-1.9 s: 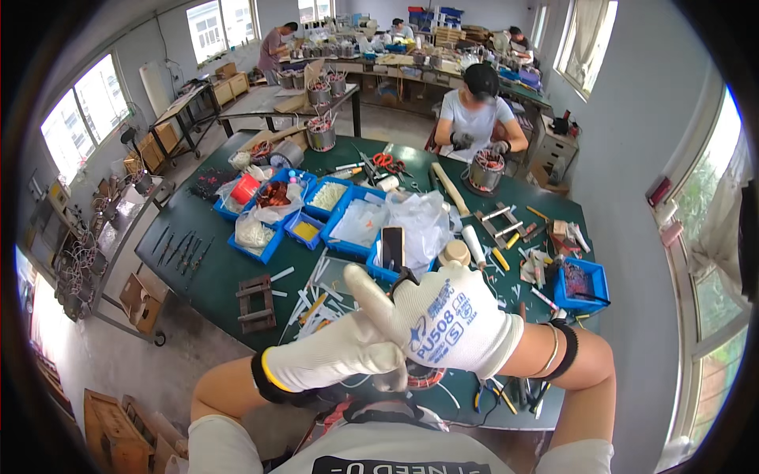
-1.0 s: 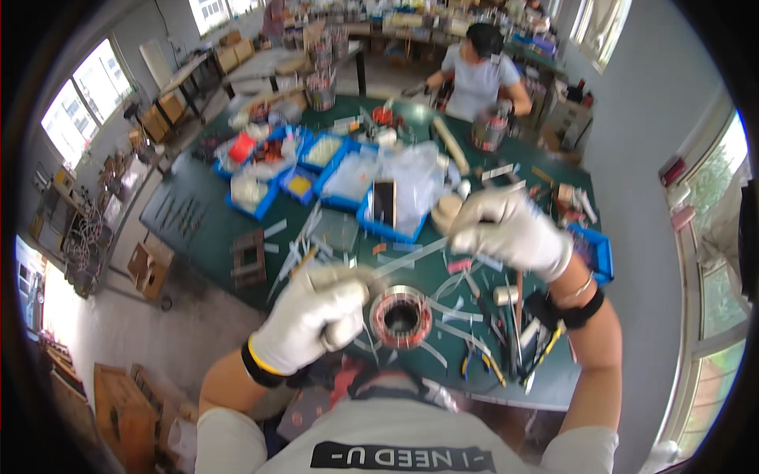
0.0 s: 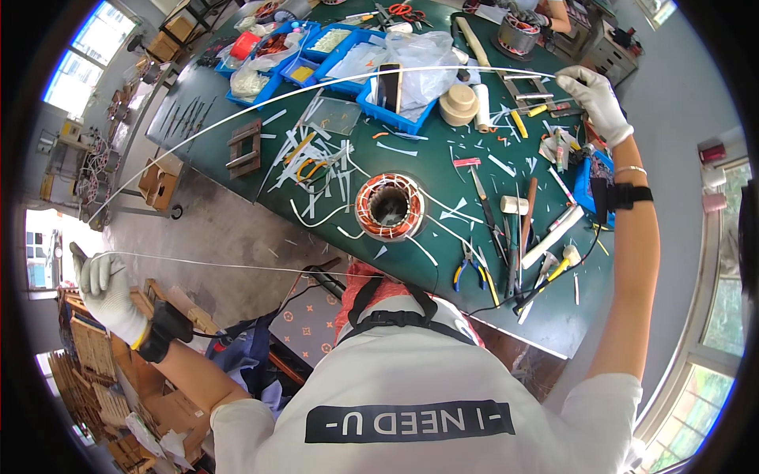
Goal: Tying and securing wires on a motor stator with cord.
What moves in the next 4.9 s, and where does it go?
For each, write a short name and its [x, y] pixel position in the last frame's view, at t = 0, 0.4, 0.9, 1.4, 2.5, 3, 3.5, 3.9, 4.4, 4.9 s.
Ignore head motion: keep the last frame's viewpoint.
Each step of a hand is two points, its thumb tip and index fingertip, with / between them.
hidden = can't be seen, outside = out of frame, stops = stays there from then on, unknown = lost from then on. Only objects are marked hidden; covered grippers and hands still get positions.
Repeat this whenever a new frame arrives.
white binding cord: [296, 92] [365, 103] [360, 148] [446, 215] [402, 159] [424, 162] [393, 194] [365, 225] [383, 212] [409, 209]
orange-handled scissors: [315, 168] [315, 168] [315, 168] [315, 168] [315, 168] [325, 173] [334, 153] [381, 101] [563, 176] [456, 236]
white cord spool: [482, 107] [490, 132] [484, 130] stops
left hand: [76, 258]/[74, 238] [100, 279]/[98, 269] [112, 277]/[112, 271] [402, 161]/[415, 136] [380, 168]/[380, 166] [398, 231]/[403, 229] [386, 244]/[395, 238] [404, 195]/[407, 200] [414, 171]/[415, 178] [428, 154]/[429, 160]
right hand: [559, 78]/[556, 79] [603, 83]/[603, 81] [629, 117]/[628, 117] [535, 181]/[528, 172] [350, 207]/[324, 205] [316, 177]/[327, 181] [325, 154]/[330, 162] [360, 111]/[368, 111] [521, 173]/[546, 162] [447, 232]/[439, 231]

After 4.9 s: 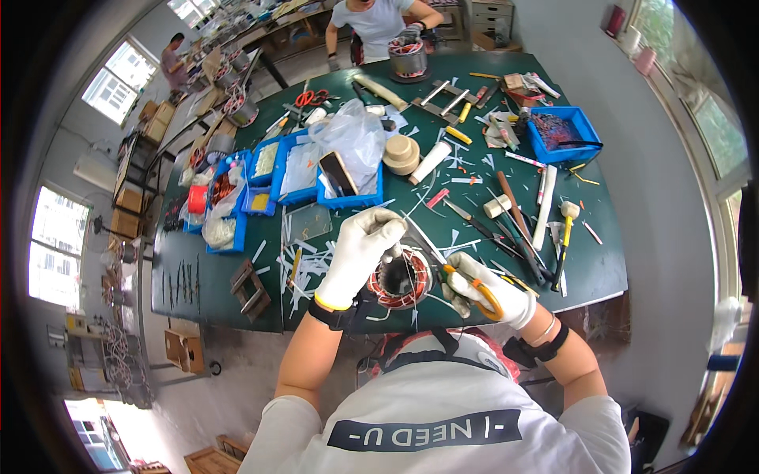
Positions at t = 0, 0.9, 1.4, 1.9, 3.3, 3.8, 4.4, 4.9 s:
white binding cord: [410, 278] [448, 214] [428, 265] [334, 325] [460, 355] [363, 354] [401, 370] [501, 375]
orange-handled scissors: [460, 275] [569, 253] [559, 257] [550, 260] stops
left hand: [398, 226]/[402, 229] [425, 102]/[422, 108] [442, 201]/[438, 205] [162, 254]/[163, 254] [148, 278]/[141, 286] [158, 361]/[157, 364] [413, 340]/[409, 338] [444, 339]/[448, 321]
right hand: [450, 278]/[445, 279] [564, 246]/[552, 250] [518, 243]/[526, 211] [566, 350]/[556, 346] [662, 370]/[671, 359] [440, 388]/[436, 382] [404, 394]/[402, 383] [577, 395]/[587, 387]

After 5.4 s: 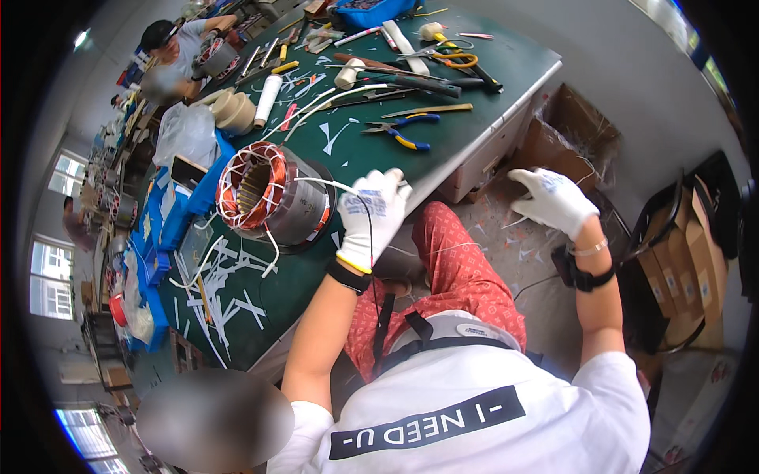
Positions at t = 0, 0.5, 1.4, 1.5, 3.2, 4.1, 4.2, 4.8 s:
white binding cord: [463, 245] [473, 225] [487, 248] [487, 244] [475, 212] hidden hidden hidden
orange-handled scissors: [451, 58] [451, 58] [451, 58] [451, 58] [451, 58] [437, 59] [437, 56] [401, 54]
thin metal lacing needle: hidden hidden [436, 212] [437, 211] [410, 204] [417, 204] stops
left hand: [407, 190]/[398, 180] [363, 155]/[351, 157] [430, 218]/[426, 204] [431, 219]/[430, 211] [407, 214]/[404, 213] [412, 214]/[410, 210] stops
right hand: [522, 207]/[518, 178] [483, 173]/[470, 161] [450, 211]/[446, 206] [448, 213]/[443, 208] [511, 144]/[500, 160] [438, 59]/[442, 53] [441, 58]/[448, 52] [415, 66]/[418, 63]

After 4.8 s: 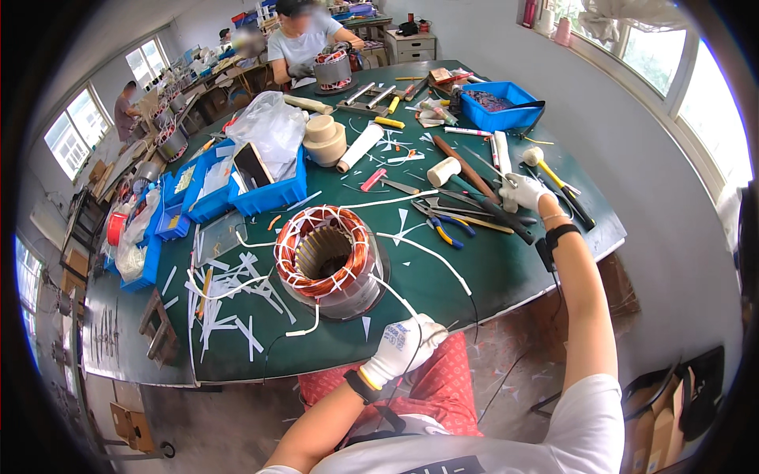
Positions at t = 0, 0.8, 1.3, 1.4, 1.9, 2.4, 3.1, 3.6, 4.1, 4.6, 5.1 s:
white binding cord: hidden hidden hidden hidden hidden hidden [358, 420] [361, 409] [346, 381] [362, 388] [348, 395]
orange-handled scissors: [498, 175] [556, 207] stops
thin metal lacing needle: [451, 326] [453, 322] [454, 320] [455, 322] [454, 318] [407, 344] [293, 390] [302, 404] [336, 391] [350, 401] [346, 394]
blue and yellow pliers: [444, 223] [444, 223] [444, 223] [444, 223] [447, 222] [493, 212] [492, 224] stops
white-headed mallet with green handle: [461, 185] [473, 186] [500, 174] stops
brown wooden stick: [464, 167] [465, 165] [511, 162] [511, 162] [511, 162] hidden hidden hidden hidden hidden hidden
long dark-handled shears: [435, 199] [435, 199] [435, 199] [435, 199] [448, 197] [477, 190] [461, 209] stops
flat tool with yellowish handle: [480, 222] [480, 222] [467, 204] [476, 195] [509, 209] hidden hidden hidden hidden hidden hidden
left hand: [442, 334]/[441, 330] [446, 335]/[446, 332] [446, 330]/[443, 326] [445, 332]/[443, 327] [448, 329]/[446, 325] [441, 336]/[433, 337] [302, 414]/[322, 402] [308, 424]/[334, 415] [336, 410]/[352, 394] [348, 408]/[354, 397] [355, 413]/[356, 405]
right hand: [503, 191]/[506, 187] [500, 206]/[497, 185] [485, 224]/[493, 205] [489, 219]/[498, 205] [438, 226]/[449, 189] [498, 232]/[511, 195] [357, 436]/[351, 404] [332, 419]/[330, 404] [353, 386]/[350, 377] [348, 390]/[350, 388] [356, 394]/[357, 394]

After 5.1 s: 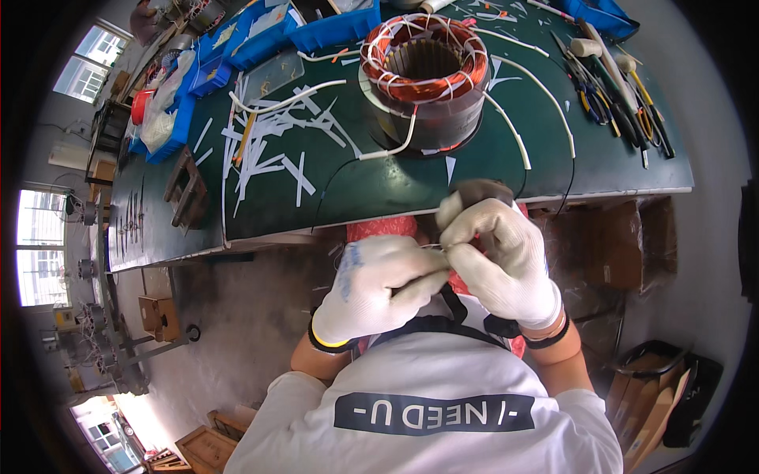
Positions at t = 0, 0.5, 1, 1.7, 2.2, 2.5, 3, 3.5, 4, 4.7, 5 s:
white binding cord: [436, 246] [387, 261] [427, 273] [474, 288] [479, 280] [480, 274] [520, 272] [472, 272] [467, 260] [440, 280] [442, 284]
thin metal lacing needle: [429, 246] [238, 217] [275, 239] [302, 254] [358, 266] [406, 276] [351, 259] hidden hidden hidden hidden
left hand: [437, 276]/[441, 263] [212, 223]/[217, 223] [431, 298]/[453, 270] [274, 294]/[270, 300] [370, 293]/[373, 288] [400, 281]/[399, 279] [346, 261]/[349, 262] [455, 263]/[459, 269] [453, 268]/[456, 278] [433, 294]/[419, 288] [436, 296]/[423, 288]
right hand: [451, 245]/[454, 244] [539, 301]/[541, 299] [446, 301]/[423, 271] [671, 252]/[672, 239] [551, 276]/[549, 261] [543, 274]/[539, 278] [687, 275]/[685, 275] [484, 272]/[485, 272] [478, 262]/[476, 255] [447, 283]/[447, 282] [456, 282]/[454, 281]

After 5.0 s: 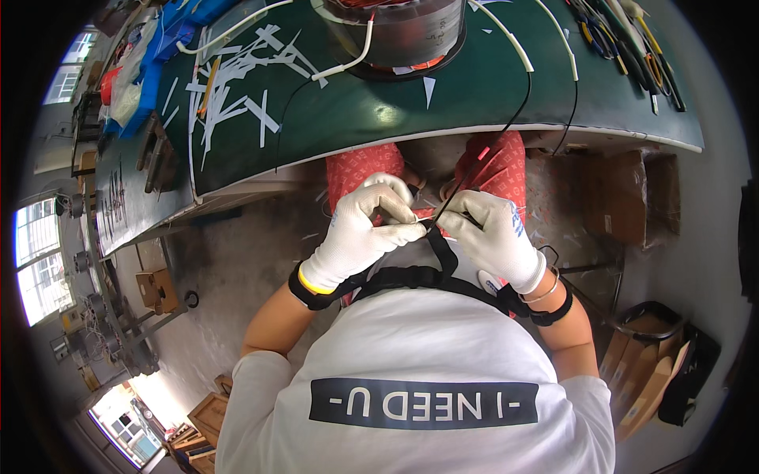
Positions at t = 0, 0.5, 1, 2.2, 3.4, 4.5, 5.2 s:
white binding cord: [427, 220] [421, 227] [419, 215] [461, 148] [485, 141] [478, 142] [475, 144]
left hand: [420, 235]/[404, 225] [400, 218]/[391, 198] [391, 200]/[391, 161] [408, 135]/[414, 127] [412, 127]/[417, 115] [433, 114]/[430, 129] [435, 117]/[431, 131]
right hand: [443, 218]/[440, 217] [438, 243]/[436, 242] [440, 238]/[439, 237] outside [524, 184]/[519, 191] [456, 143]/[464, 152] [457, 145]/[465, 154]

